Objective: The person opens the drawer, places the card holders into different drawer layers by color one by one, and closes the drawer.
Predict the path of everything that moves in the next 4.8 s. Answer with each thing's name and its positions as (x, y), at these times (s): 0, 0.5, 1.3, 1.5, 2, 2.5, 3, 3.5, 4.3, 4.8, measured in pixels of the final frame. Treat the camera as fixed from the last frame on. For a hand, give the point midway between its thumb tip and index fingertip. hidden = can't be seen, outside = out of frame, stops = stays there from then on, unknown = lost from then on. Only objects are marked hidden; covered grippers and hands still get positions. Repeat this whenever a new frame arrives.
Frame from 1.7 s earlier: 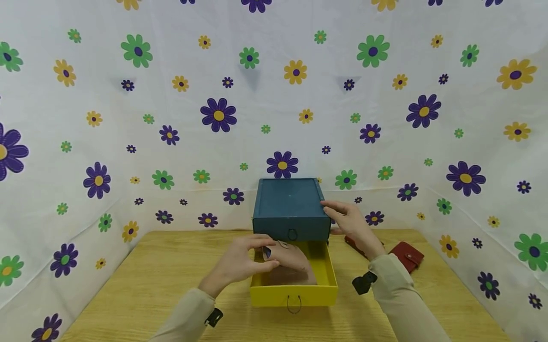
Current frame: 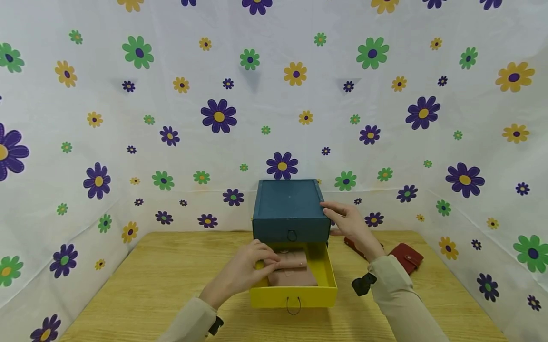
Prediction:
yellow drawer: (293, 287) (293, 287) (293, 287) (293, 287) (293, 287) (293, 288) (293, 287) (294, 281) (293, 273) (293, 267)
left hand: (270, 259) (270, 267) (279, 294) (280, 301) (281, 308) (283, 309) (284, 303) (284, 292) (286, 281) (286, 276)

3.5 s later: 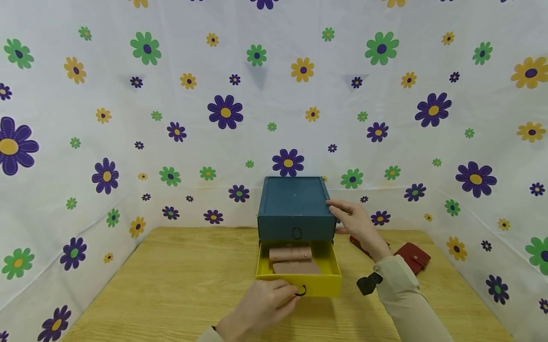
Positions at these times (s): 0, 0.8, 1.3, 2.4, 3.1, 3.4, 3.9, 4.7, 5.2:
yellow drawer: (299, 278) (298, 270) (298, 264) (297, 250) stops
left hand: (289, 290) (291, 278) (291, 273) (290, 256) (289, 252) (287, 250) (284, 251) (273, 238) (263, 226)

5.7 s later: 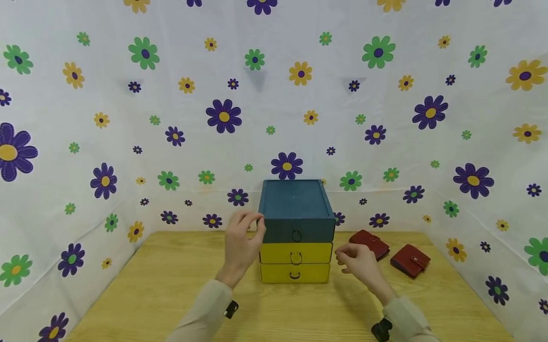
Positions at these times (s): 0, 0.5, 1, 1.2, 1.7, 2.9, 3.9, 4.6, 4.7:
yellow drawer: (295, 274) (295, 274) (295, 274) (295, 274) (295, 274) (293, 278) (295, 288) (295, 298) (295, 300)
left hand: (256, 215) (256, 204) stops
right hand: (324, 247) (316, 259) (304, 269) (298, 272) (288, 274) (285, 282) (287, 299) (286, 316) (286, 317)

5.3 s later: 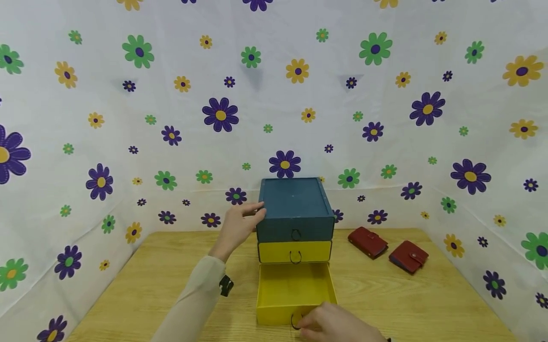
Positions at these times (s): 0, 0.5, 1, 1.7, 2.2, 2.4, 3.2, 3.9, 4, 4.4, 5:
red card holder: (367, 242) (367, 242) (367, 242) (367, 242) (367, 242) (367, 242) (367, 242) (364, 241) (363, 240) (360, 241) (351, 248)
right hand: (287, 324) (286, 325) (293, 294) (317, 268) (333, 256) (340, 249) (352, 243) (355, 243) (355, 243) (353, 245) (343, 250)

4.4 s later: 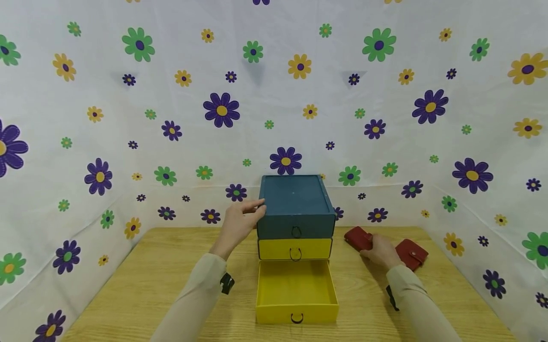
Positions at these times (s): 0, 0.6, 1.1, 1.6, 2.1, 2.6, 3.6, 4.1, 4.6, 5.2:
red card holder: (360, 239) (352, 246) (351, 248) (354, 248) (354, 249) (358, 251) (350, 270) (342, 275) (333, 276) (315, 275)
right hand: (353, 243) (342, 248) (341, 249) (345, 249) (345, 248) (348, 249) (343, 264) (336, 268) (326, 270) (309, 269)

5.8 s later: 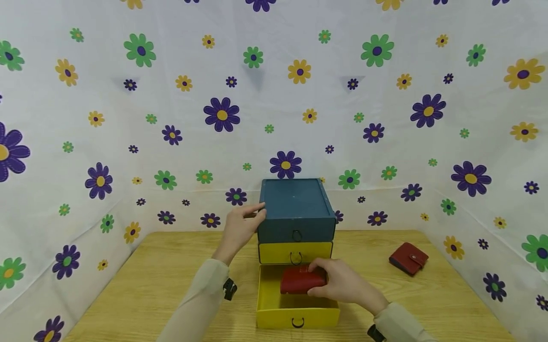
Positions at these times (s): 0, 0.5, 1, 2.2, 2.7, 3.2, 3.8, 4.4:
red card holder: (303, 280) (296, 283) (292, 293) stops
right hand: (298, 276) (290, 279) (285, 284) (310, 257) (326, 253) (340, 251) (349, 254) (365, 250)

